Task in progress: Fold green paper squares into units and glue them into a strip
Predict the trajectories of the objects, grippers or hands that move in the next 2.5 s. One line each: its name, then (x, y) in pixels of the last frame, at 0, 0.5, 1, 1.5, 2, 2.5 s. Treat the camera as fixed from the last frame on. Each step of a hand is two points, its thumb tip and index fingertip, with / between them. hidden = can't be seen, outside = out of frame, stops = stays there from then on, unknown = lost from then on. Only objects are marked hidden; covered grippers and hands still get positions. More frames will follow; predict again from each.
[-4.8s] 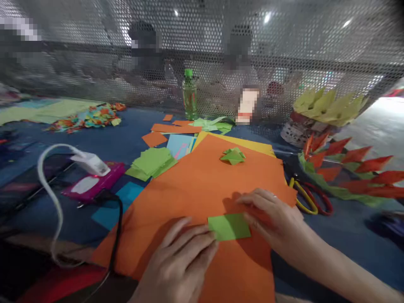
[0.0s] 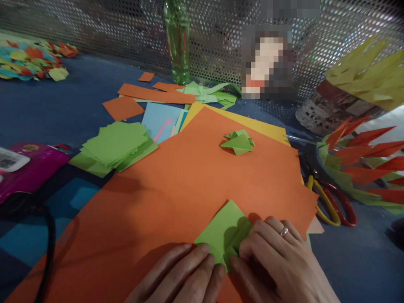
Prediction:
green paper square: (225, 237) (225, 238) (226, 235) (225, 238) (235, 245) (233, 258)
right hand: (240, 252)/(249, 264) (246, 253)/(243, 242) (241, 258)/(238, 234) (263, 261)/(240, 232) (285, 242)/(255, 220) (266, 264)/(257, 279)

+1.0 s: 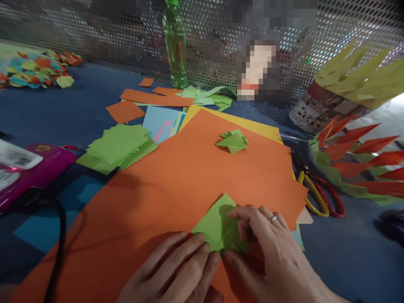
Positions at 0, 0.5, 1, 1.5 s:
green paper square: (220, 226) (220, 228) (227, 232) (226, 243)
left hand: (210, 279)/(216, 257) (210, 289)/(218, 260) (209, 289)/(218, 268) (214, 302)/(222, 266)
right hand: (235, 247)/(232, 224) (256, 249)/(233, 222) (275, 230)/(246, 210) (256, 248)/(248, 262)

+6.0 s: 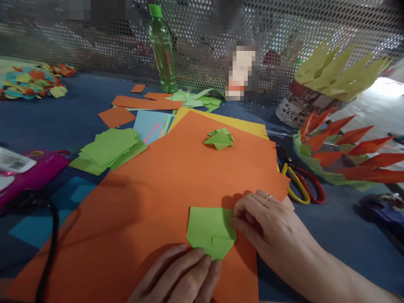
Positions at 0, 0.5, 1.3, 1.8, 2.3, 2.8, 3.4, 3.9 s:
green paper square: (211, 231) (212, 232) (211, 239) (217, 238) (222, 231) (218, 235) (215, 239) (213, 236)
right hand: (238, 214)/(243, 224) (220, 247)/(219, 208) (237, 221)/(223, 197) (239, 235)/(226, 224) (249, 230)/(233, 237) (245, 244)/(218, 253) (233, 258)/(235, 266) (225, 242)/(232, 250)

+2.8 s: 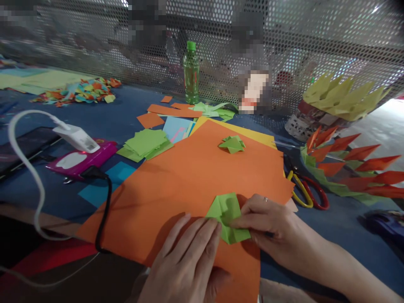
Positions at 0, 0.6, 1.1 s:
left hand: (226, 265)/(221, 230) (212, 271)/(221, 242) (206, 264)/(221, 251)
right hand: (251, 229)/(228, 231) (240, 237)/(242, 242) (233, 225)/(239, 232)

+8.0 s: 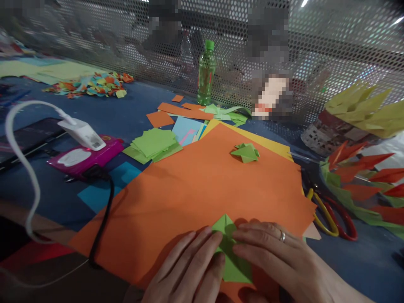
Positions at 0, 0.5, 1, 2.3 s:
left hand: (212, 279)/(221, 258) (222, 286)/(221, 258) unknown
right hand: (245, 287)/(235, 251) (252, 259)/(238, 260) (243, 258)/(247, 261) (234, 244)/(244, 250)

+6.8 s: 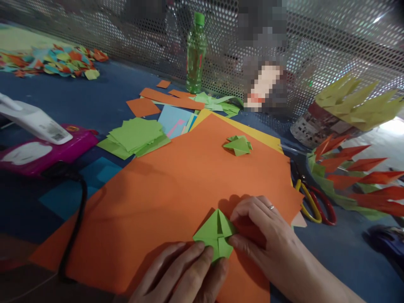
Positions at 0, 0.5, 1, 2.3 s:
right hand: (234, 231)/(237, 229) (243, 234)/(236, 239) (229, 244)/(228, 236) (222, 242)/(230, 241)

